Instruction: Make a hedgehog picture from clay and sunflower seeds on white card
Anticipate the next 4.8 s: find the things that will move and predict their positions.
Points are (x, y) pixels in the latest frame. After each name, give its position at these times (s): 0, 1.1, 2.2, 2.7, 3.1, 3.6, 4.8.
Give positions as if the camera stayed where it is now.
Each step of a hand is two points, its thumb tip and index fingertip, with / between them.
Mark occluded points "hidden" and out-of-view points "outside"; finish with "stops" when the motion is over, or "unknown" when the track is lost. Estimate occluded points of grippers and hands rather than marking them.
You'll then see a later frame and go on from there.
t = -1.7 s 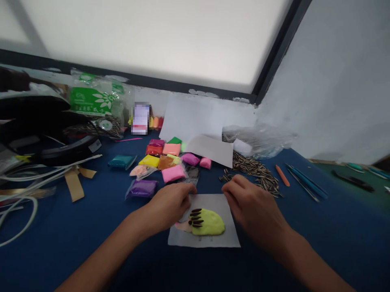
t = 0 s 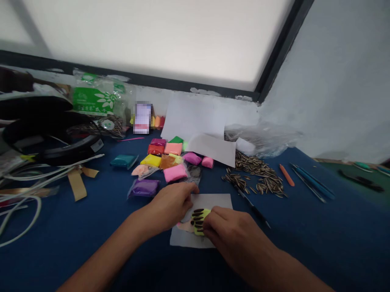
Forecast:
striped sunflower seed: hidden hidden hidden hidden hidden (225, 186) (210, 210)
right hand: (208, 227)/(208, 237) (206, 227)/(203, 236) (208, 228)/(201, 238) (224, 193)/(222, 198) (232, 182)/(220, 177) (228, 186)/(225, 187) (216, 207)/(209, 212)

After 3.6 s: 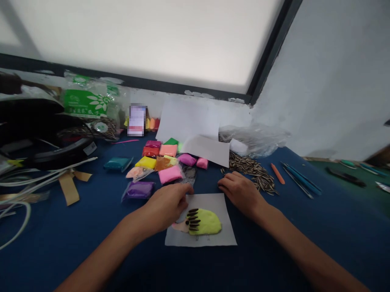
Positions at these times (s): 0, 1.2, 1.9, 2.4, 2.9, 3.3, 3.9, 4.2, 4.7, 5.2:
striped sunflower seed: (220, 186) (205, 209) (194, 233) stops
striped sunflower seed: hidden hidden hidden hidden hidden hidden hidden hidden (227, 182) (200, 205)
left hand: (184, 200)/(193, 195) (183, 200)/(192, 197) (182, 200)/(192, 196) (182, 201)/(192, 197) (182, 201)/(192, 197) (182, 201)/(192, 197) (182, 201)/(191, 195) (181, 204)/(191, 198) (186, 203)/(193, 206) (190, 206)/(194, 211)
right hand: (222, 185)/(219, 187) (210, 206)/(203, 211) (202, 228)/(199, 236) (203, 226)/(200, 237) (201, 229)/(198, 240) (201, 227)/(199, 238) (230, 183)/(225, 186) (231, 184)/(227, 186) (231, 188)/(226, 191) (205, 207)/(197, 210)

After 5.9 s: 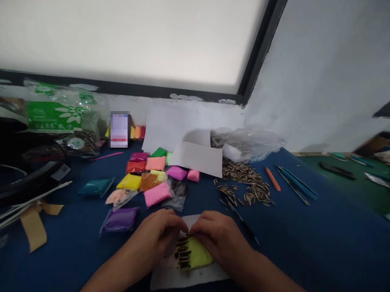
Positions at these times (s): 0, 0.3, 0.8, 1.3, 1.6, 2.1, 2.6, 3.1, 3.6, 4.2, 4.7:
striped sunflower seed: hidden hidden hidden hidden hidden (221, 203) (206, 216) hidden hidden hidden hidden
left hand: (177, 229)/(189, 234) (178, 228)/(188, 236) (175, 231)/(190, 237) (177, 227)/(189, 233) (178, 225)/(187, 229) (181, 226)/(187, 230) (182, 232)/(185, 240) (179, 234)/(184, 240) (178, 236)/(183, 242) (174, 241)/(178, 240) (177, 240)/(180, 245)
right hand: (195, 234)/(189, 239) (195, 233)/(189, 240) (194, 237)/(193, 242) (212, 217)/(200, 216) (230, 197)/(229, 204) (226, 202)/(225, 206) (210, 215)/(205, 216) (205, 240)/(190, 241) (200, 243)/(189, 243) (204, 243)/(192, 246) (201, 248)/(188, 251)

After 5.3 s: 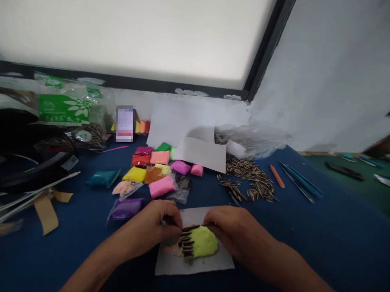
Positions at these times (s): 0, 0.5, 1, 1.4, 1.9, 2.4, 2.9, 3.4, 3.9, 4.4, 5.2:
white card with clay hedgehog: (194, 240) (194, 240) (194, 240) (194, 240) (194, 240) (194, 240) (194, 240) (193, 240) (189, 239) (193, 231) (191, 231)
striped sunflower seed: (205, 225) (200, 227) (193, 233) stops
striped sunflower seed: hidden hidden hidden hidden hidden hidden hidden (228, 185) (217, 200) (205, 219) (195, 224)
left hand: (179, 231)/(182, 235) (182, 221)/(188, 226) (183, 222)/(192, 227) (179, 223)/(193, 227) (181, 224)/(194, 229) (180, 224)/(195, 228) (183, 216)/(192, 211) (182, 206)/(188, 198) (182, 209)/(189, 206) (184, 202)/(186, 206) (177, 217)/(184, 218)
right hand: (211, 224)/(206, 232) (206, 222)/(202, 231) (202, 227)/(201, 237) (201, 229)/(201, 239) (200, 232)/(198, 235) (208, 220)/(207, 227) (231, 191)/(228, 193) (234, 187)/(231, 191) (219, 200)/(215, 200) (211, 218)/(207, 220) (201, 222)/(198, 231)

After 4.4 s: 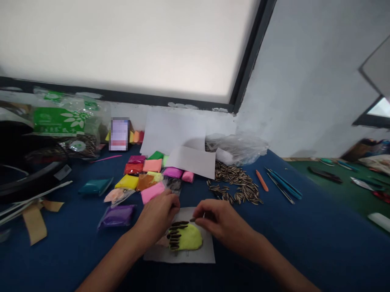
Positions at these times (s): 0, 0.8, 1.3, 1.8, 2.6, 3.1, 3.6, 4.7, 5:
striped sunflower seed: (193, 220) (184, 227) (181, 229) stops
striped sunflower seed: hidden hidden hidden hidden hidden hidden (210, 190) (190, 222) (190, 224)
left hand: (174, 207)/(176, 210) (166, 221)/(173, 222) (168, 222)/(173, 223) (169, 225)/(172, 227) (167, 226)/(173, 228) (168, 226)/(172, 225) (170, 214)/(177, 209) (170, 214)/(173, 214) (168, 215)/(173, 215)
right hand: (198, 219)/(194, 221) (189, 224)/(186, 233) (187, 228)/(188, 237) (187, 232)/(188, 237) (188, 230)/(187, 236) (214, 194)/(210, 195) (213, 193)/(210, 191) (191, 221)/(187, 227) (192, 224)/(182, 223)

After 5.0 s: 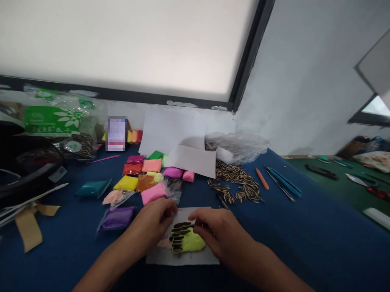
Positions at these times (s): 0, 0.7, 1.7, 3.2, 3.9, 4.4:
striped sunflower seed: (193, 225) (187, 234) (184, 237) stops
left hand: (169, 217)/(175, 217) (168, 218)/(175, 216) (168, 219)/(176, 216) (171, 208)/(177, 200) (169, 210)/(172, 214) (171, 206)/(176, 208)
right hand: (196, 225)/(185, 225) (191, 231)/(190, 240) (191, 236)/(191, 243) (227, 195)/(224, 195) (219, 192)/(215, 191) (217, 190)/(214, 194)

